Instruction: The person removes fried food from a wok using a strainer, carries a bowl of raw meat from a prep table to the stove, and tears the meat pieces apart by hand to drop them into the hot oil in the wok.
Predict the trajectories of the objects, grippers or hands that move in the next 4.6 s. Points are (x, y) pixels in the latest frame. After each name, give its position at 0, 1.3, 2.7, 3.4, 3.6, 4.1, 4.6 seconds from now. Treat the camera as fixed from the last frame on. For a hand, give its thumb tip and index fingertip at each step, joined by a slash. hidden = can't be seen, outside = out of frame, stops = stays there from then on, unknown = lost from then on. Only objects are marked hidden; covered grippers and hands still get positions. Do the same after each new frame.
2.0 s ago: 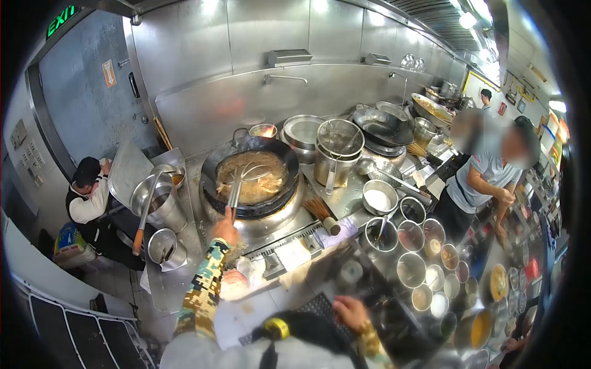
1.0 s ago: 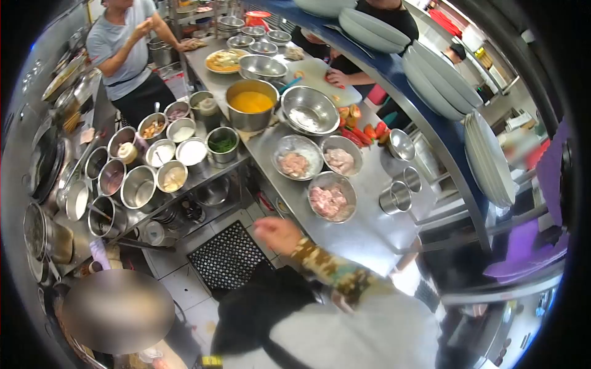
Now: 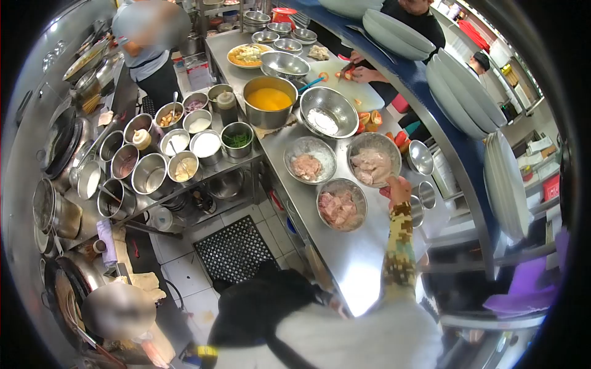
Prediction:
steel bowl for pale meat slices: (374, 160) (52, 277) (49, 271) (52, 274) (53, 269) (49, 261) (47, 276)
left hand: (123, 338)/(124, 336) (47, 312)/(46, 314) (43, 309)/(43, 312) unknown
right hand: (386, 178)/(384, 175) (52, 268)/(55, 269) (49, 259)/(53, 261) (51, 260)/(55, 263) (53, 257)/(57, 259) (50, 250)/(53, 251) (48, 263)/(51, 263)

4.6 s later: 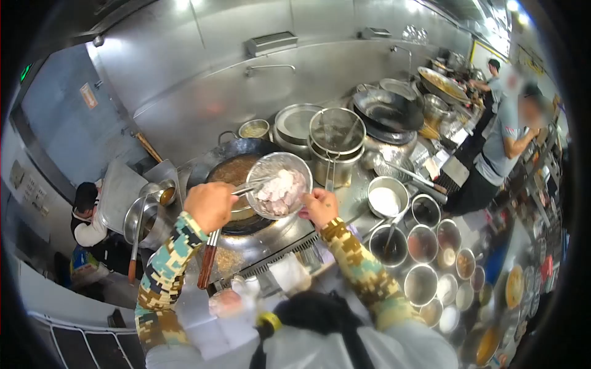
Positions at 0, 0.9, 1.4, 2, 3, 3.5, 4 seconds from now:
metal tongs: (248, 187) (193, 104) (214, 176) (247, 185) (233, 157) (246, 174) (236, 162)
steel bowl for pale meat slices: (279, 185) (311, 173) (327, 193) (277, 181) (300, 174) (293, 172) (290, 172)
left hand: (235, 197)/(227, 197) (169, 125)/(163, 118) (207, 182)/(201, 178) (233, 188)/(223, 185) (221, 170)/(215, 170) (237, 177)/(227, 172) (225, 171)/(219, 170)
right hand: (302, 195)/(305, 201) (334, 184)/(333, 188) (355, 205)/(354, 212) (304, 190)/(308, 202) (317, 186)/(318, 192) (313, 185)/(314, 192) (308, 182)/(312, 190)

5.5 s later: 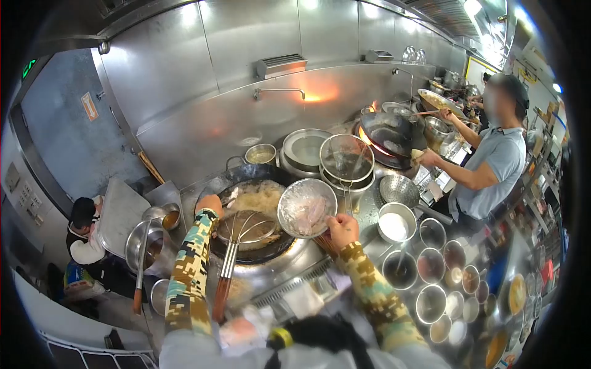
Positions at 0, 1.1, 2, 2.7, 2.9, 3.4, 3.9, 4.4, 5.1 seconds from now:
metal tongs: (227, 197) (242, 192) (256, 218) (210, 205) (189, 198) hidden hidden hidden (171, 304)
steel bowl for pale meat slices: (307, 208) (304, 207) (283, 205) (308, 215) (329, 229) (415, 317) hidden hidden hidden
left hand: (218, 205)/(214, 203) (232, 202)/(228, 201) (245, 231)/(236, 232) (204, 213)/(197, 213) (190, 217)/(184, 221) (160, 307)/(172, 303) outside outside (226, 337)/(224, 331)
right hand: (329, 217)/(329, 227) (324, 217)/(325, 225) (302, 213)/(307, 221) (329, 226)/(332, 236) (355, 245)/(354, 254) (428, 341)/(425, 340) unknown

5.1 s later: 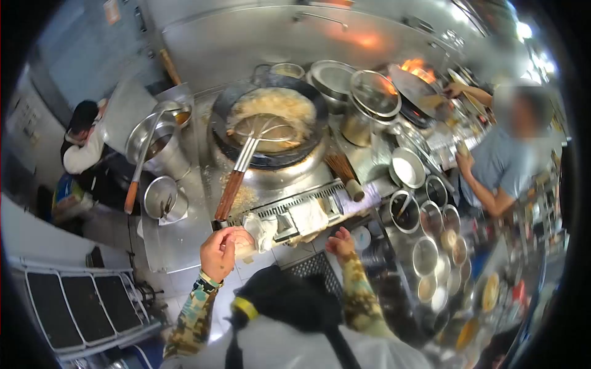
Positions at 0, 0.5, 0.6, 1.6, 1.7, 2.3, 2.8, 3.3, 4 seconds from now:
wire strainer with wooden handle: (253, 140) (253, 140) (253, 140) (250, 130) (246, 120) (252, 137) (274, 139) (265, 133) (257, 135)
long steel ladle: (144, 152) (145, 150) (147, 142) (335, 132) (333, 137) (318, 152) (318, 136) (208, 109) (144, 152)
batch of golden fried pieces: hidden hidden hidden (314, 133) (314, 133) (314, 133) (309, 121) (279, 109) (270, 98)
left hand: (232, 236)/(232, 229) (141, 193)/(131, 181) (143, 186)/(137, 182) (230, 188)/(230, 159) (228, 173)/(229, 150) (251, 168)/(251, 170) (267, 164)/(272, 165) (255, 192)/(259, 185) (244, 196)/(248, 186)
right hand: (330, 240)/(338, 228) (325, 243)/(326, 240) (327, 248)/(329, 246) (346, 193)/(351, 166) (344, 190)/(348, 166) (325, 188)/(328, 167) (323, 193)/(328, 166) (230, 159)/(224, 127) (271, 241)/(272, 240)

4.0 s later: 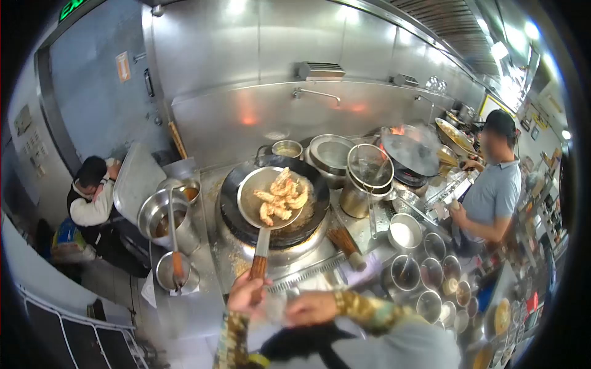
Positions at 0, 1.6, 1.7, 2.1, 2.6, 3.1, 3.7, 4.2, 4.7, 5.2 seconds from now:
wire strainer with wooden handle: (266, 221) hidden (258, 199) (251, 209) (247, 188) (210, 195) (229, 285) (234, 280) stops
large steel mixing bowl: hidden hidden hidden (506, 322) (309, 191) (298, 200) (488, 327) hidden hidden hidden
batch of golden fried pieces: (281, 197) hidden (322, 203) (305, 203) (282, 190) (291, 203) (487, 322) hidden hidden hidden

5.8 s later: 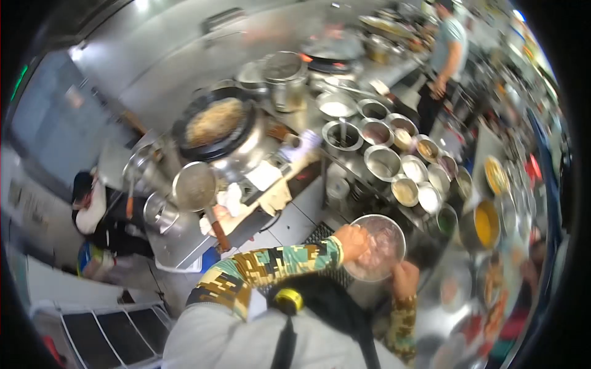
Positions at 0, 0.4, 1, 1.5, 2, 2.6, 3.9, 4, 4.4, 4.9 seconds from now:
steel bowl of pink meat chunks: (374, 247) (294, 177) (260, 114) (245, 129) (238, 130) (234, 129) (243, 118) (242, 114) (245, 112) (250, 112)
handful of raw pink meat: (368, 243) (200, 132) (229, 128) (247, 126) (249, 121) (216, 106) (234, 93) (237, 97) (236, 96) (222, 90)
left hand: (360, 246)/(359, 243) (203, 135)/(204, 133) (201, 110)/(201, 107) (246, 132)/(244, 122) (246, 126)/(245, 114) (215, 106)/(217, 106) (237, 97)/(239, 91) (237, 99)/(241, 94) (237, 99)/(233, 99) (219, 91)/(217, 90)
right hand: (394, 265)/(390, 274) (315, 177)/(311, 183) (273, 115)/(271, 121) (266, 124)/(266, 130) (257, 123)/(260, 131) (254, 121)/(255, 127) (263, 113)/(263, 120) (263, 111)/(262, 117) (265, 108)/(262, 114) (271, 108)/(269, 114)

